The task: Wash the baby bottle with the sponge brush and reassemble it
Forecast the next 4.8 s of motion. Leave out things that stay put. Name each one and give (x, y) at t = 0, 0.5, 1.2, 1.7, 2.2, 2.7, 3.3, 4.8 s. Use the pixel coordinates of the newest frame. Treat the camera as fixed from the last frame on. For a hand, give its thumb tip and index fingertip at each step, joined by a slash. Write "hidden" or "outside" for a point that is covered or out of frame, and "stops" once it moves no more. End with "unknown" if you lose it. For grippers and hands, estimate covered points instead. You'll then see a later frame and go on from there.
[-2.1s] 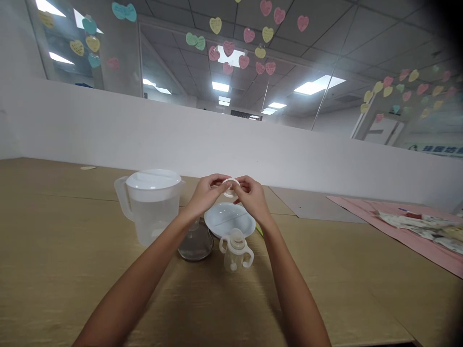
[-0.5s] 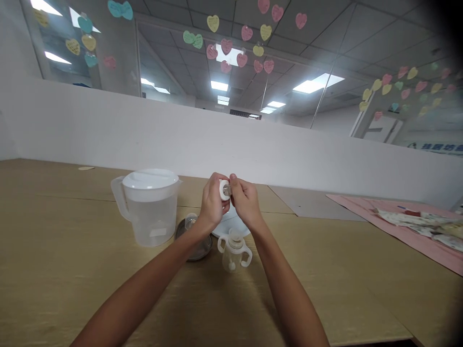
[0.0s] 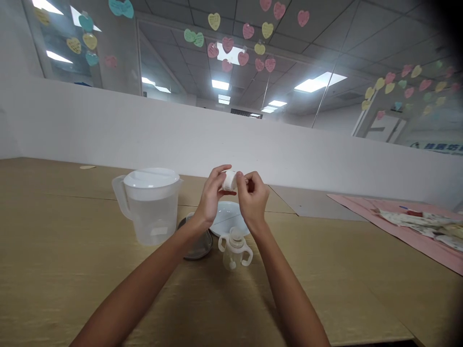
white screw collar ring: (229, 180) (235, 196) (243, 219) (239, 222) (227, 238) stops
clear silicone nipple: (235, 180) (240, 193) (247, 212) (243, 215) (229, 230) (229, 232) (228, 233) (232, 229)
left hand: (226, 173)/(231, 168) (224, 181)/(231, 186) (238, 239)/(246, 220) (229, 254)/(236, 238) (217, 253)/(226, 242) unknown
right hand: (239, 174)/(242, 187) (230, 180)/(234, 200) (242, 204)/(255, 211) (248, 221)/(244, 218) (237, 228)/(224, 230) (224, 228)/(233, 233) (229, 228)/(226, 229) (227, 242)/(233, 228)

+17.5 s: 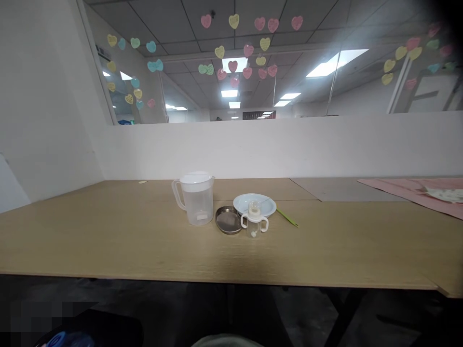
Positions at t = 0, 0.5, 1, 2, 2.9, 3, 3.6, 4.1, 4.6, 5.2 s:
clear bottle cap: (255, 205) (255, 205) (255, 205) (255, 206) (266, 203) (265, 203) hidden hidden hidden hidden

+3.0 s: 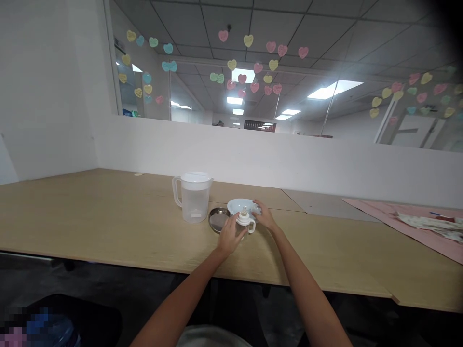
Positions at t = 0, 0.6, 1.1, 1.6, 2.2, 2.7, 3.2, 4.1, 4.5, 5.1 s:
white screw collar ring: (245, 218) (244, 218) (245, 217) (246, 220) (246, 219) (249, 219) (249, 218) (248, 215) (249, 216) (254, 207)
clear silicone nipple: (245, 210) (245, 211) (245, 210) (246, 214) (246, 213) (250, 213) (250, 212) (249, 209) (250, 209) (256, 201)
right hand: (253, 213)/(252, 202) (252, 216)/(246, 211) (253, 205)/(248, 208) (240, 220)/(245, 215) (244, 222)/(242, 214) (245, 222)/(251, 216) (251, 220)/(253, 212) (255, 221)/(256, 212) (252, 220)/(255, 213) (255, 211)/(255, 205)

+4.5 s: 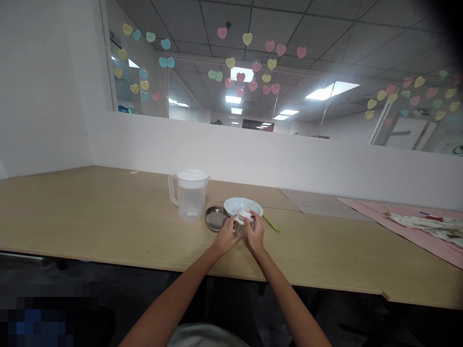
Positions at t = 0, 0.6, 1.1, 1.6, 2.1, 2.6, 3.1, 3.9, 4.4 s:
white screw collar ring: (245, 215) (250, 206) (259, 189) (257, 201) (252, 200) (251, 200) hidden hidden hidden
clear silicone nipple: (247, 208) (252, 200) (262, 183) (259, 195) (252, 194) (246, 196) hidden hidden hidden
left hand: (242, 234)/(238, 215) (242, 234)/(238, 216) (242, 236)/(238, 216) (242, 236)/(238, 216) (243, 235)/(239, 216) (244, 230)/(236, 211) (250, 191)/(252, 191) (249, 187)/(249, 196) (238, 188)/(236, 196)
right hand: (248, 219)/(251, 211) (251, 210)/(251, 204) (259, 190)/(260, 188) (256, 200)/(260, 200) (253, 199)/(255, 200) (249, 202)/(251, 197) unknown

